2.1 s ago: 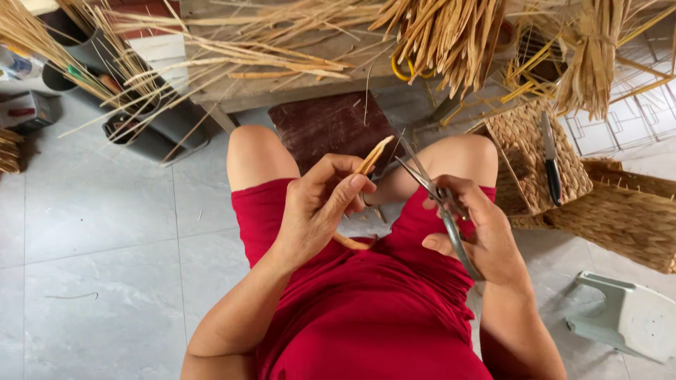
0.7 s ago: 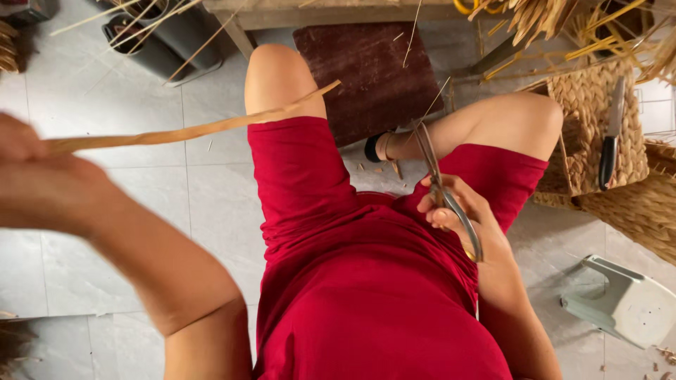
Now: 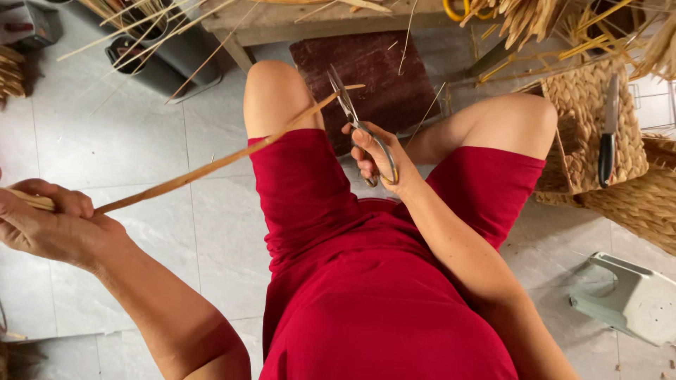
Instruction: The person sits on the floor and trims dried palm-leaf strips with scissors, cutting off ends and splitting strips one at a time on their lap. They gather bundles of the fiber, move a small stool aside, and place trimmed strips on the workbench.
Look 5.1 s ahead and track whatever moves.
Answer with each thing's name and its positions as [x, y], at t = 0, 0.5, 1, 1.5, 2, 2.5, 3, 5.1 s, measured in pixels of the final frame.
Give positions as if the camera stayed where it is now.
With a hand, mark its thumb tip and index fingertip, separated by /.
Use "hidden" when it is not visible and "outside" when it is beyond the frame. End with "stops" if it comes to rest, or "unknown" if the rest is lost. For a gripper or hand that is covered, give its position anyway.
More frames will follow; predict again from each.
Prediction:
large metal scissors: [356, 125] [476, 133] [572, 168] [579, 142] [535, 158] [512, 163] [547, 149] outside
dried palm-leaf strip: [174, 184] [256, 162] [488, 175] [485, 168] [463, 167] [464, 160] [469, 164] [139, 194]
left hand: outside/[40, 204] [204, 155]/[205, 133] [476, 186]/[474, 173] [468, 181]/[461, 166] [456, 169]/[453, 162] [454, 167]/[449, 164] [459, 172]/[449, 159] outside
right hand: [357, 132]/[349, 134] [439, 167]/[465, 129] [486, 181]/[548, 157] [491, 184]/[551, 134] [472, 170]/[530, 144] [471, 161]/[521, 145] [475, 161]/[520, 143] [661, 168]/outside

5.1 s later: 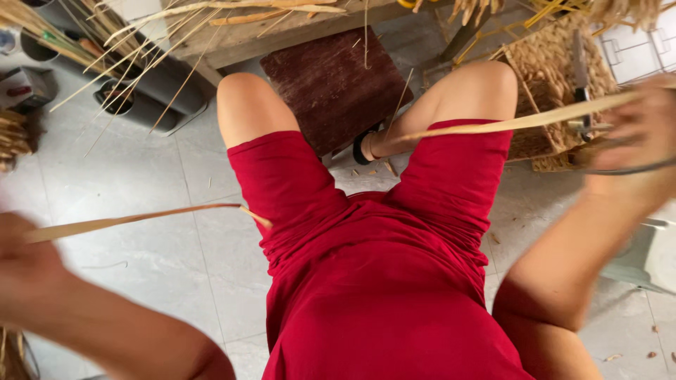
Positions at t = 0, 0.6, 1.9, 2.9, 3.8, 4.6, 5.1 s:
large metal scissors: [660, 132] [478, 97] [404, 136] [407, 152] [431, 139] [410, 159] [409, 160]
dried palm-leaf strip: [132, 218] [300, 198] [304, 197] [306, 201] [287, 208] [298, 207] [297, 208]
split palm-leaf strip: [528, 121] [416, 134] [384, 155] [392, 157] [392, 177] [402, 175] [400, 176]
left hand: outside [403, 160]/[397, 159] [379, 128]/[379, 127] [386, 136]/[384, 141] [379, 137]/[384, 128] [393, 141]/[388, 143] [393, 146]/[387, 148]
right hand: [632, 105]/[649, 93] [407, 130]/[451, 93] [367, 179]/[402, 118] [387, 181]/[392, 138] [410, 178]/[405, 136] [394, 196]/[394, 153] [393, 200]/[395, 156]

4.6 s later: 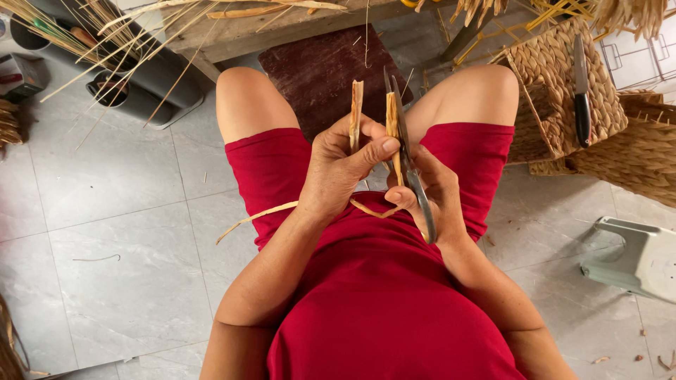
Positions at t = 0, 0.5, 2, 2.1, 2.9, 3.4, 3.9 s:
large metal scissors: [407, 158] [405, 160] outside outside [470, 43] [491, 66] [480, 74]
dried palm-leaf strip: [294, 205] [292, 205] [110, 121] [89, 113] [272, 168] [367, 134] [378, 158]
split palm-leaf strip: [398, 174] [397, 175] outside hidden hidden hidden hidden
left hand: [390, 141]/[385, 143] [390, 145]/[385, 147] outside outside [345, 109]/[374, 136] [380, 141]/[375, 126] [381, 171]/[384, 159]
right hand: [390, 196]/[391, 153] [389, 199]/[392, 155] outside outside [406, 86]/[424, 43] [407, 114]/[440, 57] [404, 114]/[434, 72]

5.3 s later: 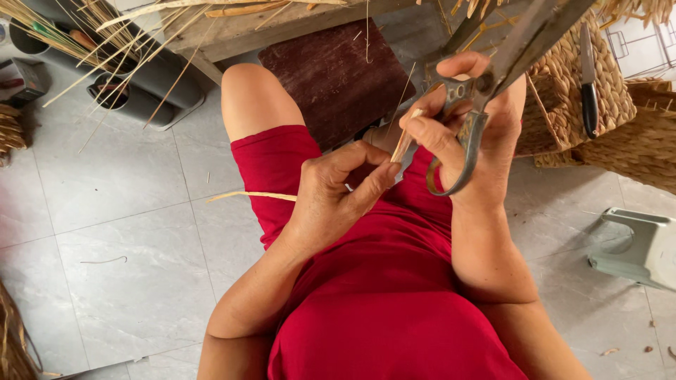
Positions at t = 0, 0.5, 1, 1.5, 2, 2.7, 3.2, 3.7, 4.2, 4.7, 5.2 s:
large metal scissors: [482, 87] [454, 91] [406, 147] [405, 151] [409, 157] [502, 114] [549, 41] outside outside outside outside
dried palm-leaf strip: [397, 158] [373, 183] [374, 184] [373, 187] [373, 191] [334, 186] [348, 66] [241, 2] [215, 0] stops
left hand: [394, 170]/[392, 166] [377, 136]/[385, 134] [378, 137]/[381, 138] [381, 139]/[383, 141] [385, 142]/[386, 144] [420, 173]/[421, 149] [218, 72]/[227, 66] outside outside outside outside
right hand: [415, 116]/[462, 71] [402, 150]/[436, 77] [381, 195]/[408, 130] [377, 198]/[408, 134] [382, 196]/[408, 140] [445, 141]/[472, 109] [504, 42]/[521, 31] outside outside outside outside

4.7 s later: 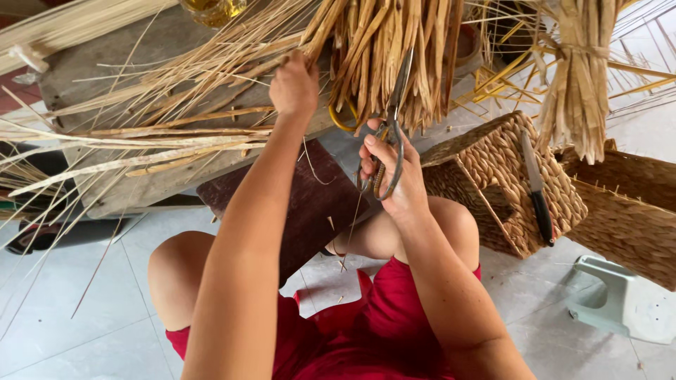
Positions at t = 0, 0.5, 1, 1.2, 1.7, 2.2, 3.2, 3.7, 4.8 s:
large metal scissors: [391, 116] [394, 149] [408, 316] [405, 367] outside outside outside [356, 356] [423, 337]
dried palm-leaf strip: [322, 26] [114, 147] [215, 361] outside outside outside outside outside outside
left hand: [317, 62]/[303, 61] [4, 221]/outside outside/[209, 361] outside outside outside outside/[288, 371] [333, 357]/[345, 333] [306, 366]/[314, 345]
right hand: [371, 139]/[372, 124] [370, 158]/[377, 138] [399, 367]/[401, 303] outside/[410, 354] outside/[405, 379] outside/[435, 375] [329, 374]/outside [352, 346]/[357, 342] [413, 371]/[407, 331]

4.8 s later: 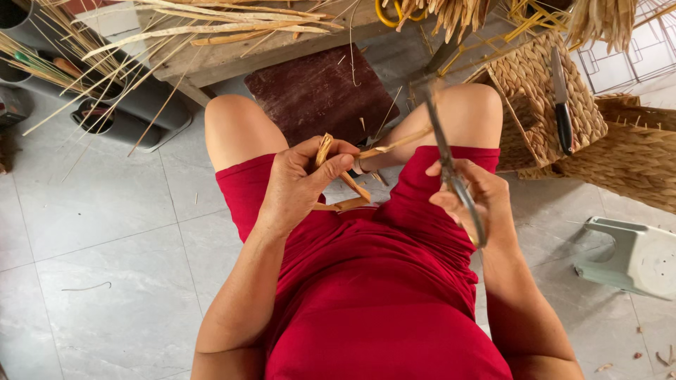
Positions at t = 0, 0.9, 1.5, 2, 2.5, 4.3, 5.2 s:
large metal scissors: [448, 169] [454, 136] [442, 142] [433, 139] [461, 132] outside [467, 131]
dried palm-leaf strip: [354, 195] [389, 162] [381, 166] [376, 161] [377, 169] [228, 224] [367, 209]
left hand: [348, 158]/[354, 151] [383, 177]/[375, 166] [380, 170]/[370, 162] [380, 167]/[363, 167] [373, 159]/[366, 158] [35, 183]/[49, 161] [366, 220]/[367, 217]
right hand: [435, 197]/[432, 169] [397, 164]/[424, 135] [392, 162]/[417, 136] [385, 163]/[407, 134] [386, 167]/[422, 131] [597, 142]/[641, 123] [411, 161]/[438, 127]

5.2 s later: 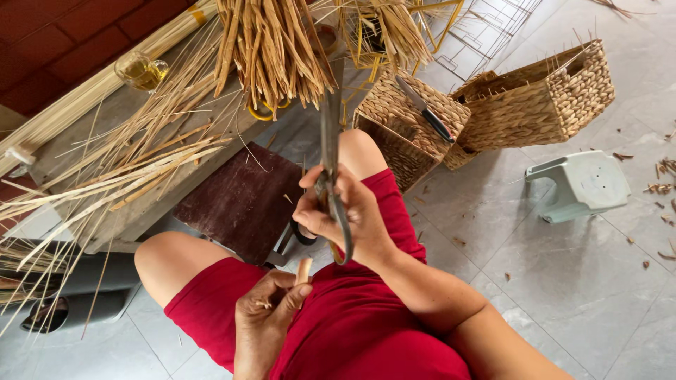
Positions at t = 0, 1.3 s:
large metal scissors: [328, 179] [298, 240]
dried palm-leaf strip: [302, 274] [248, 270]
left hand: [305, 284]/[306, 281] [276, 245]/[274, 253]
right hand: [300, 222]/[306, 187] [301, 291]/[296, 226]

